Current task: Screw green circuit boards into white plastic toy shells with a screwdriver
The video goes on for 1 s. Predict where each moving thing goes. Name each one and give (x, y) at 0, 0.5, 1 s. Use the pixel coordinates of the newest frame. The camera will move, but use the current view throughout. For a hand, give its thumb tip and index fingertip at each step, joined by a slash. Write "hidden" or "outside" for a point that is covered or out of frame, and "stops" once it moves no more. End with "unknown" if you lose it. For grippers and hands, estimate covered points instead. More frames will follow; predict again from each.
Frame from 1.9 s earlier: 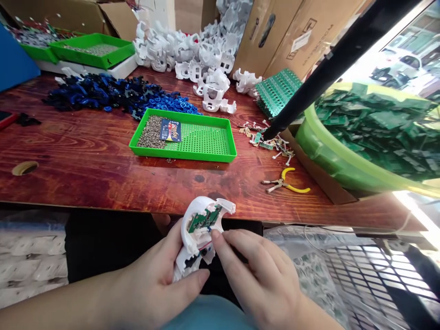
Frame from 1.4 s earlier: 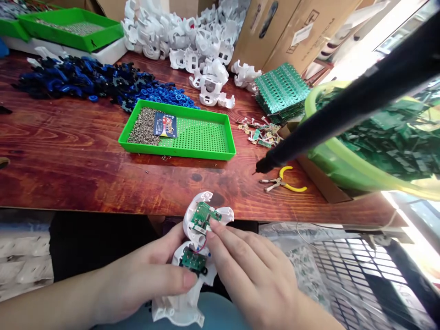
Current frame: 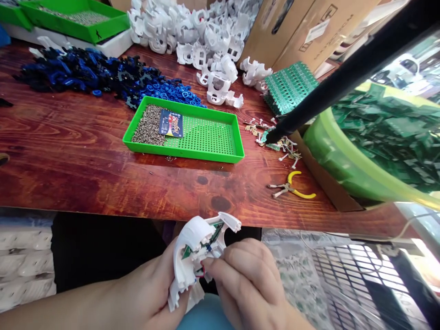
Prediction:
white toy shell with circuit boards: (197, 254) (205, 256) (225, 265)
left hand: (196, 285)/(215, 229) (185, 285)/(219, 248) (231, 305)/(238, 239)
right hand: (223, 269)/(208, 260) (226, 263)/(213, 261) (274, 266)/(272, 254)

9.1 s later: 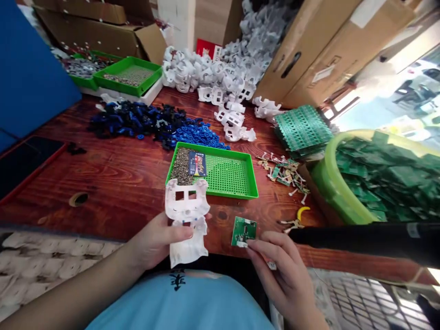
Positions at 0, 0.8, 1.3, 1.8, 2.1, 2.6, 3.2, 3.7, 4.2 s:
white plastic toy shell: (188, 220) (184, 236) (175, 236) (167, 231) (162, 227) (123, 212) (119, 212) (150, 226) (175, 233)
large green circuit board: (244, 232) (191, 211) (182, 213) (173, 217) (167, 215) (130, 195) (124, 193) (155, 203) (177, 208)
round blue plastic button: hidden hidden hidden hidden hidden hidden hidden (172, 236) (183, 242)
left hand: (193, 231)/(202, 211) (197, 243)/(206, 221) (179, 253)/(192, 225) (175, 222)/(179, 208) (171, 217)/(171, 204) (132, 209)/(137, 200) (117, 218)/(130, 193) (147, 249)/(164, 201) (173, 257)/(185, 202)
right hand: (253, 249)/(245, 242) (203, 227)/(195, 224) (200, 229)/(195, 218) (177, 219)/(186, 214) (170, 216)/(181, 213) (193, 138)/(191, 138) (185, 134)/(186, 131) (162, 244)/(166, 231) (186, 246)/(181, 240)

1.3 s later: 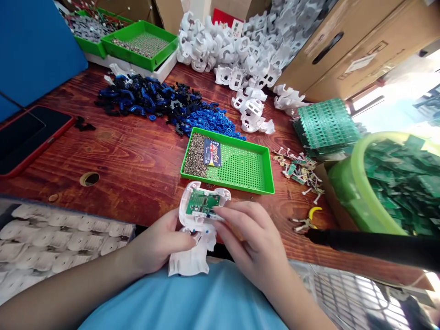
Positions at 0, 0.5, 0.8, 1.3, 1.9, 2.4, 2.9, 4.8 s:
white plastic toy shell: (197, 227) (189, 222) (183, 217) (144, 198) (143, 198) (178, 217) (199, 225) (228, 217)
large green circuit board: (203, 204) (192, 207) (186, 204) (147, 179) (141, 177) (177, 191) (199, 199) (231, 204)
round blue plastic button: hidden hidden hidden hidden hidden (187, 225) (197, 231) (225, 225)
left hand: (201, 244)/(213, 217) (196, 213)/(198, 198) (192, 207)/(189, 193) (150, 195)/(155, 186) (137, 203)/(149, 178) (174, 241)/(187, 191) (200, 251)/(206, 193) (220, 245)/(211, 204)
right hand: (224, 223)/(220, 211) (200, 211)/(207, 205) (192, 206)/(201, 204) (212, 124)/(209, 123) (205, 118)/(206, 116) (185, 234)/(187, 222) (209, 239)/(203, 232) unknown

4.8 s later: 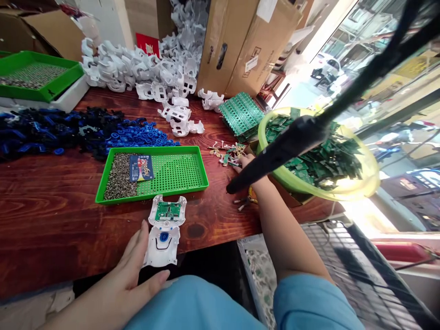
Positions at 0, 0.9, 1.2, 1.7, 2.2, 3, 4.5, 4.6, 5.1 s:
small circuit board with wire: hidden (218, 281) (173, 267) (133, 239) (132, 257) (118, 255) (187, 198) (169, 200) (136, 230)
black plastic bracket: hidden hidden hidden hidden hidden hidden (25, 194) (75, 221) (140, 246)

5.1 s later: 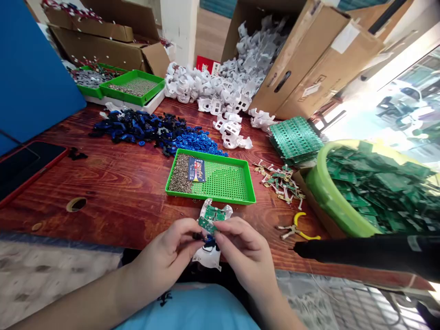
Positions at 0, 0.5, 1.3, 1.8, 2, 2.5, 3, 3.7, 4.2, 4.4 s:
small circuit board with wire: (207, 225) (208, 234) (206, 243) (208, 240) (206, 240) (204, 240) (201, 238) (198, 229) (196, 231) (195, 234)
black plastic bracket: (204, 240) (209, 250) (204, 254) (204, 253) (204, 253) (201, 252) (197, 247) (196, 239) (195, 242) (194, 245)
left hand: (196, 244)/(202, 234) (205, 245)/(200, 235) (202, 245)/(204, 235) (202, 245)/(201, 236) (202, 246)/(201, 237) (199, 242)/(199, 233) (193, 237)/(194, 230) (192, 230)/(190, 224) (192, 232)/(189, 227) (190, 234)/(189, 230)
right hand: (220, 235)/(215, 226) (222, 242)/(214, 233) (221, 251)/(210, 243) (222, 248)/(212, 239) (221, 249)/(210, 240) (224, 249)/(207, 241) (223, 248)/(206, 239) (200, 251)/(205, 227) (199, 251)/(202, 229) (198, 253)/(202, 232)

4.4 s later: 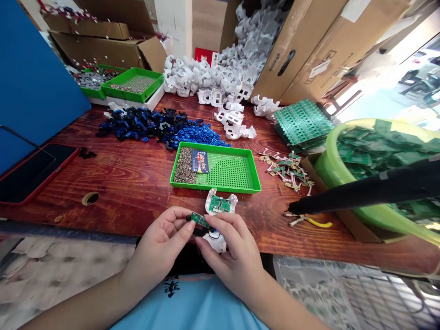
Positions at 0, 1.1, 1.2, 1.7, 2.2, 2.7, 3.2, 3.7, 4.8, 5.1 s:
white plastic toy shell: (219, 216) (219, 216) (219, 216) (219, 216) (219, 216) (219, 216) (218, 219) (215, 239) (212, 200) (206, 202)
large green circuit board: (221, 205) (221, 205) (221, 205) (221, 205) (221, 205) (221, 205) (220, 205) (216, 221) (211, 182) (203, 184)
small circuit board with wire: (200, 220) (211, 265) (213, 267) (221, 295) (215, 275) (235, 247) (217, 224) (218, 255) (211, 206) (206, 208)
black plastic bracket: (199, 230) (204, 275) (204, 278) (214, 289) (209, 281) (229, 250) (217, 232) (220, 267) (211, 211) (210, 212)
left hand: (195, 220)/(194, 217) (197, 272)/(208, 256) (193, 283)/(210, 268) (187, 309)/(213, 295) (207, 278)/(216, 275) (191, 242)/(200, 238) (214, 229)/(215, 220) (213, 258)/(214, 238) (221, 207)/(214, 186) (208, 207)/(204, 190)
right hand: (203, 238)/(206, 218) (218, 274)/(211, 275) (224, 282)/(216, 278) (238, 306)/(240, 286) (222, 288)/(224, 275) (234, 256)/(240, 236) (221, 238)/(218, 220) (228, 272)/(220, 251) (225, 223)/(214, 203) (222, 210)/(220, 198)

